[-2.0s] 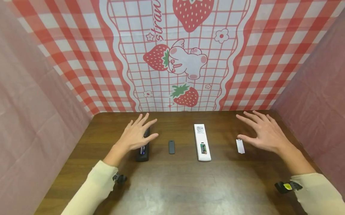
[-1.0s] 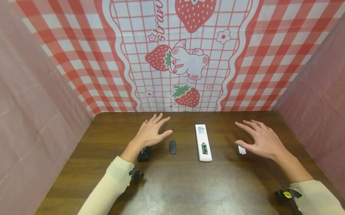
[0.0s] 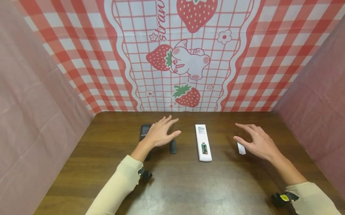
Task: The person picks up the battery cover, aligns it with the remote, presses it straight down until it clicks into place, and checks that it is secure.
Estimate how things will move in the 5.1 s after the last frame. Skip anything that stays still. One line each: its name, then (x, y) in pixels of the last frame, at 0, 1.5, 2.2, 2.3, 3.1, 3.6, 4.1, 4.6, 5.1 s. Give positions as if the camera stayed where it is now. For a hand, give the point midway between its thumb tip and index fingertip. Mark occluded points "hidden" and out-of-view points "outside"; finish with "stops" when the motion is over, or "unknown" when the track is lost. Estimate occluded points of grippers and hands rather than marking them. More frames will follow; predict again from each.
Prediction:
left hand: (182, 125) (194, 125) (200, 125) (201, 125) (206, 125) (204, 125) (205, 128) stops
right hand: (238, 131) (240, 132) (241, 131) (241, 131) (241, 134) (239, 137) (239, 139) stops

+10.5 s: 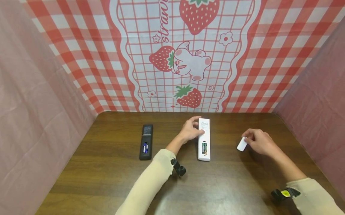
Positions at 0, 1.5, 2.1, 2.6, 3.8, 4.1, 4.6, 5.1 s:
white remote control: (204, 140) (202, 133) (199, 131) (197, 131) (193, 131) (192, 131) (188, 130) (184, 130)
white battery cover: (243, 144) (241, 140) (238, 139) (238, 139) (231, 138) (228, 138) (226, 138) (223, 138)
left hand: (205, 125) (202, 119) (199, 117) (197, 116) (193, 116) (191, 117) (187, 116) (183, 116)
right hand: (246, 139) (244, 134) (241, 134) (241, 134) (234, 132) (231, 132) (229, 133) (226, 132)

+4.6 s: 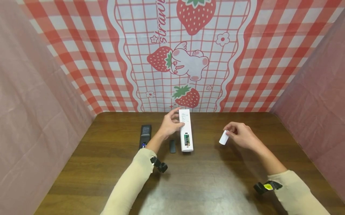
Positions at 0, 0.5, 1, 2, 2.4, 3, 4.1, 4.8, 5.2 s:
white battery cover: (224, 137) (221, 137) (218, 137) (213, 137) (211, 137) (209, 137) (204, 137) (201, 138) (200, 139)
right hand: (227, 132) (223, 131) (220, 131) (216, 131) (214, 131) (211, 131) (208, 131) (205, 132) (203, 133)

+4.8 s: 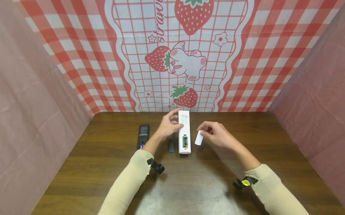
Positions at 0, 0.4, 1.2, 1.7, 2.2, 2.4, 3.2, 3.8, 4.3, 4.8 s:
white battery cover: (199, 138) (198, 138) (194, 139) (193, 139) (191, 140) (191, 141) (190, 142) stops
right hand: (203, 132) (201, 132) (197, 133) (196, 133) (195, 134) (194, 134) (192, 136) stops

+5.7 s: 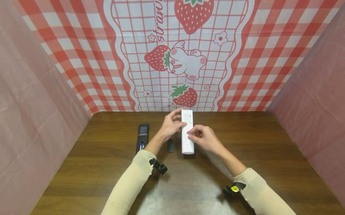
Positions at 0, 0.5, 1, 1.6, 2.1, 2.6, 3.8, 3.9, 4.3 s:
right hand: (192, 135) (194, 134) (196, 129) stops

